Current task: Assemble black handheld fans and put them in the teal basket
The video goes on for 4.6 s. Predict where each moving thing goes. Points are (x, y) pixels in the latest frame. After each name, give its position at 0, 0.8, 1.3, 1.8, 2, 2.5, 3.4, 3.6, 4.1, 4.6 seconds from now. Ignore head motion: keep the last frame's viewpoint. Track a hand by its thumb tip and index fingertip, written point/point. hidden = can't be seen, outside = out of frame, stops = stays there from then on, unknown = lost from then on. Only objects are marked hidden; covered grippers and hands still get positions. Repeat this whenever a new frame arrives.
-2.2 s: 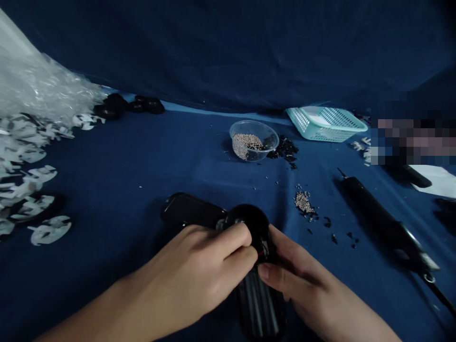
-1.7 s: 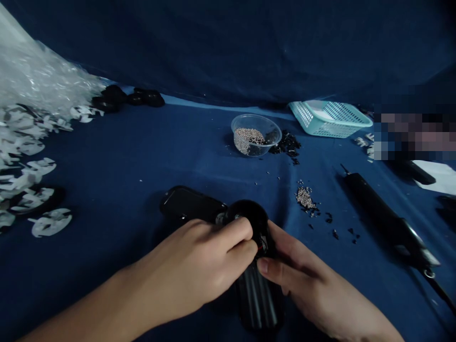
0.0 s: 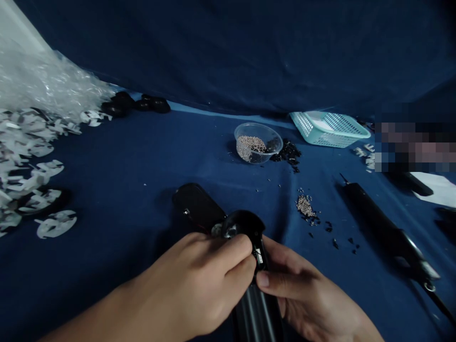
black fan body housing: (252, 277) (252, 277) (254, 275) (251, 275) (254, 269) (258, 262) (270, 248) (270, 249) (267, 249) (257, 260)
left hand: (239, 265)/(249, 275) (245, 267)/(245, 286) (247, 255)/(264, 253) (236, 248)/(255, 249) (219, 228)/(236, 224) (219, 238)/(237, 236) (183, 228)/(190, 230) (194, 225)/(201, 227) (202, 211)/(211, 212) (208, 254)/(235, 252)
right hand: (259, 286)/(238, 231) (262, 283)/(244, 229) (261, 277)/(250, 223) (260, 279)/(249, 222) (262, 272)/(246, 225) (260, 255)/(248, 229) (275, 239)/(265, 215) (276, 244)/(263, 218) (267, 242)/(262, 213) (260, 253)/(263, 215)

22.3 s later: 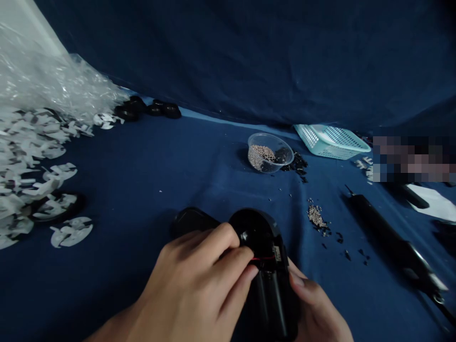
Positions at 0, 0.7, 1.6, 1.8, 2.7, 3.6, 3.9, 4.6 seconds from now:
left hand: (245, 262)/(257, 267) (243, 262)/(273, 259) (249, 264)/(276, 281) (248, 268)/(277, 284) (246, 260)/(265, 278) (245, 264)/(267, 282) (245, 258)/(264, 271) (244, 260)/(252, 299)
right hand: (295, 269)/(269, 248) (289, 257)/(265, 249) (289, 257)/(262, 242) (290, 260)/(262, 237) (290, 266)/(270, 235) (285, 278)/(267, 235) (289, 267)/(262, 235) (284, 262)/(255, 238)

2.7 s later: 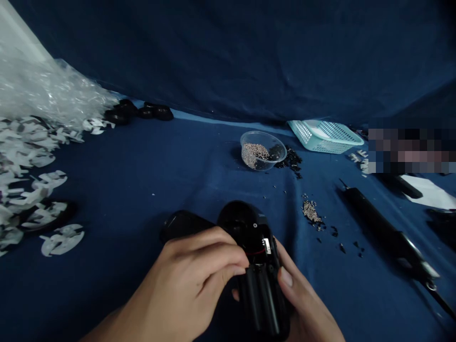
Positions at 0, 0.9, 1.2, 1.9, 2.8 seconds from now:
left hand: (236, 259)/(254, 276) (236, 263)/(256, 280) (235, 258)/(253, 270) (235, 259)/(243, 298) (237, 251)/(239, 284)
right hand: (278, 263)/(261, 233) (273, 275)/(258, 233) (278, 264)/(254, 234) (274, 260)/(248, 237) (278, 252)/(241, 239)

